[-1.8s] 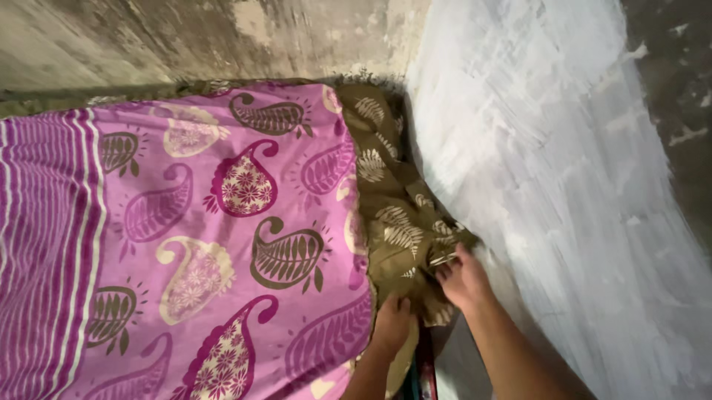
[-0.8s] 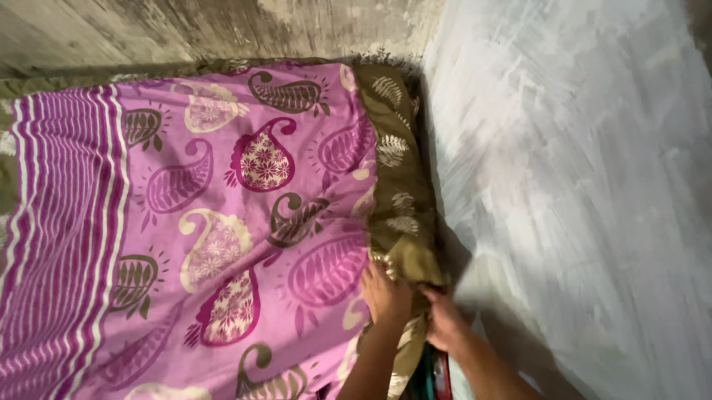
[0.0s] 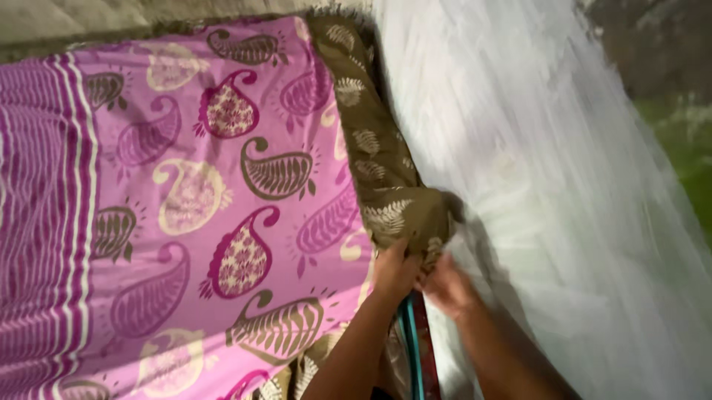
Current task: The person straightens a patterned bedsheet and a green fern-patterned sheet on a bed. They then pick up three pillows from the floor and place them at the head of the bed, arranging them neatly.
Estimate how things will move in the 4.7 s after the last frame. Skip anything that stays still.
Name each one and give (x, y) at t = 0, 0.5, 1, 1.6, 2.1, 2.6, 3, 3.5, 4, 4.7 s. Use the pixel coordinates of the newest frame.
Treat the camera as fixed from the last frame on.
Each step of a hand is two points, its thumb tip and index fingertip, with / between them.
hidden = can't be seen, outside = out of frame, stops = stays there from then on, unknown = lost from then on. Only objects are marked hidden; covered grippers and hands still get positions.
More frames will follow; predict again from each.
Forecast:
pink paisley and green fern bedsheet: (195, 206) (185, 224) (191, 229) (176, 223) (172, 235) (189, 240) (163, 266) (174, 281) (179, 263) (180, 268)
left hand: (416, 254)/(411, 241) (342, 304)/(334, 293) (414, 328)/(399, 303) (400, 324)/(396, 296) (382, 313)/(371, 299) (348, 389)/(334, 374) outside/(344, 398) outside outside outside
right hand: (445, 250)/(416, 245) (393, 234)/(385, 238) (436, 266)/(418, 265) (437, 285)/(428, 277) (382, 334)/(373, 331) (424, 329)/(409, 319) (435, 328)/(422, 316) (451, 377)/(434, 358) (457, 366)/(442, 357) (466, 349)/(466, 346)

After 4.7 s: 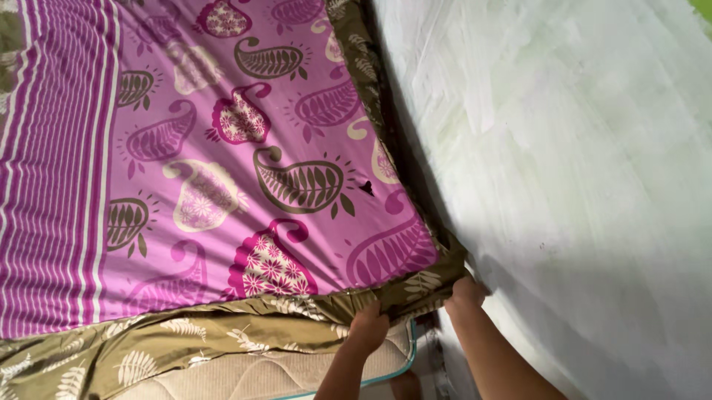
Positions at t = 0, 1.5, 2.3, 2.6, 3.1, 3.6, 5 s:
pink paisley and green fern bedsheet: (200, 178) (196, 197) (176, 201) (166, 201) (138, 196) stops
left hand: (384, 315)/(382, 306) (361, 333)/(360, 321) (297, 386)/(297, 381) (294, 340)/(277, 324) (182, 340)/(198, 319) (73, 389)/(98, 354) outside
right hand: (464, 270)/(464, 270) (374, 341)/(377, 321) (434, 346)/(429, 336) (400, 307)/(398, 300) (327, 267)/(327, 258) (215, 285)/(214, 278) outside

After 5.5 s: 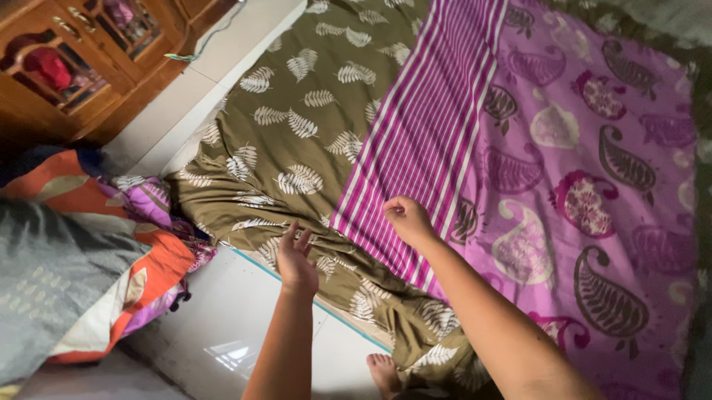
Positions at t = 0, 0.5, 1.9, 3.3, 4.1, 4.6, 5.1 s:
pink paisley and green fern bedsheet: (462, 161) (462, 161) (391, 179) (439, 103) stops
left hand: (287, 233)/(294, 224) (279, 210)/(284, 209) (247, 215)/(239, 216) (226, 74)/(230, 71) outside outside outside
right hand: (385, 214)/(383, 213) (373, 204)/(372, 202) (320, 254)/(317, 249) (288, 104)/(296, 99) (306, 15)/(315, 10) (291, 2)/(303, 1) (279, 27)/(289, 28)

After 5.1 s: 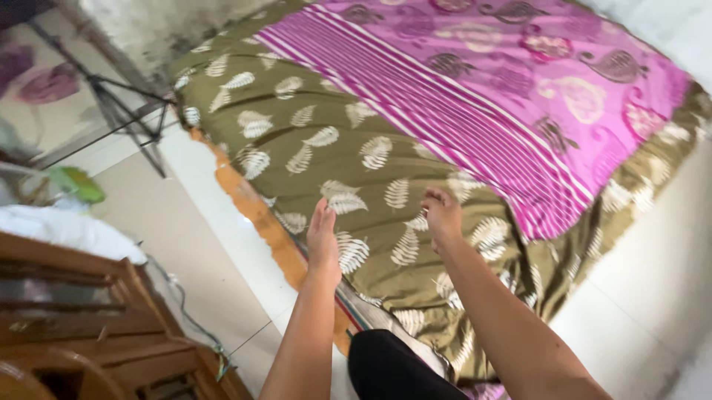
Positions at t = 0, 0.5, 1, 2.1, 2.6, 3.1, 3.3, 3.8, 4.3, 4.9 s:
pink paisley and green fern bedsheet: (428, 122) (428, 122) (428, 122) (428, 122) (474, 239) (480, 248) (488, 247) (492, 217) (436, 169) (436, 169)
left hand: (332, 211)/(325, 200) (445, 205)/(439, 196) (460, 203)/(461, 197) (457, 312)/(457, 304) (434, 333)/(436, 326) (427, 357)/(420, 351) (425, 381)/(419, 384) (442, 337)/(443, 334) (433, 271)/(438, 274) (376, 200)/(382, 207)
right hand: (428, 201)/(427, 191) (535, 233)/(532, 223) (552, 270)/(556, 262) (499, 380)/(502, 374) (450, 364)/(454, 359) (447, 397)/(452, 394) outside (445, 397)/(451, 399) (440, 338)/(448, 340) (389, 283)/(397, 286)

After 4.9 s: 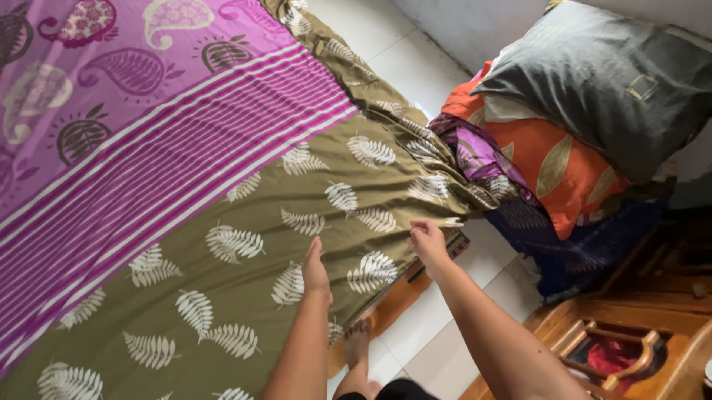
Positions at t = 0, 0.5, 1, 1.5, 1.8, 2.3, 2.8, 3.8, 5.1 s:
pink paisley and green fern bedsheet: (189, 183) (189, 183) (189, 183) (189, 183) (189, 183) (189, 183) (208, 312) (187, 290) (187, 290)
left hand: (316, 244)/(317, 237) (304, 310)/(308, 297) (239, 371)/(246, 354) outside outside (267, 390)/(263, 376) (269, 397)/(266, 388) outside outside
right hand: (413, 231)/(411, 222) (404, 294)/(401, 286) (345, 343)/(345, 332) (289, 399)/(287, 390) outside/(296, 396) (320, 358)/(319, 351) (329, 353)/(328, 354) outside outside

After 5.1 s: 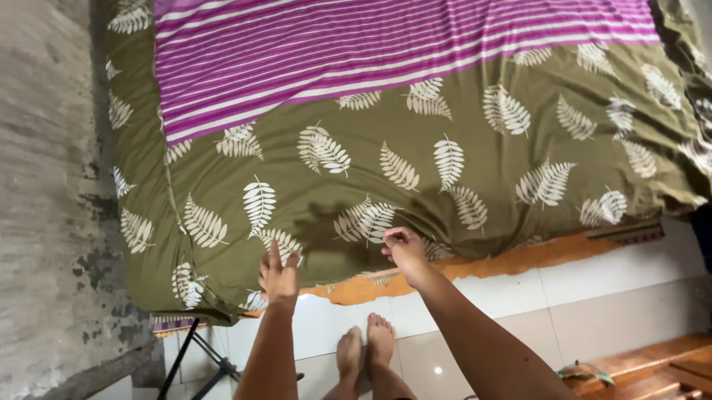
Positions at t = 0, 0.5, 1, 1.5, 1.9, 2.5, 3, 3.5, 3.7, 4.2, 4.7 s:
pink paisley and green fern bedsheet: (378, 117) (378, 117) (287, 168) (309, 153) (413, 10) stops
left hand: (297, 253)/(273, 242) (223, 275)/(207, 268) (194, 273)/(171, 271) (156, 285)/(127, 287) (220, 230)/(181, 216) (310, 192)/(334, 164) (401, 85)/(430, 65) (662, 23)/(672, 20) outside outside outside
right hand: (387, 238)/(386, 236) (322, 252)/(319, 248) (283, 249)/(280, 235) (271, 276)/(264, 267) (348, 231)/(348, 221) (547, 203)/(542, 187) (703, 178)/(695, 152) outside outside outside outside

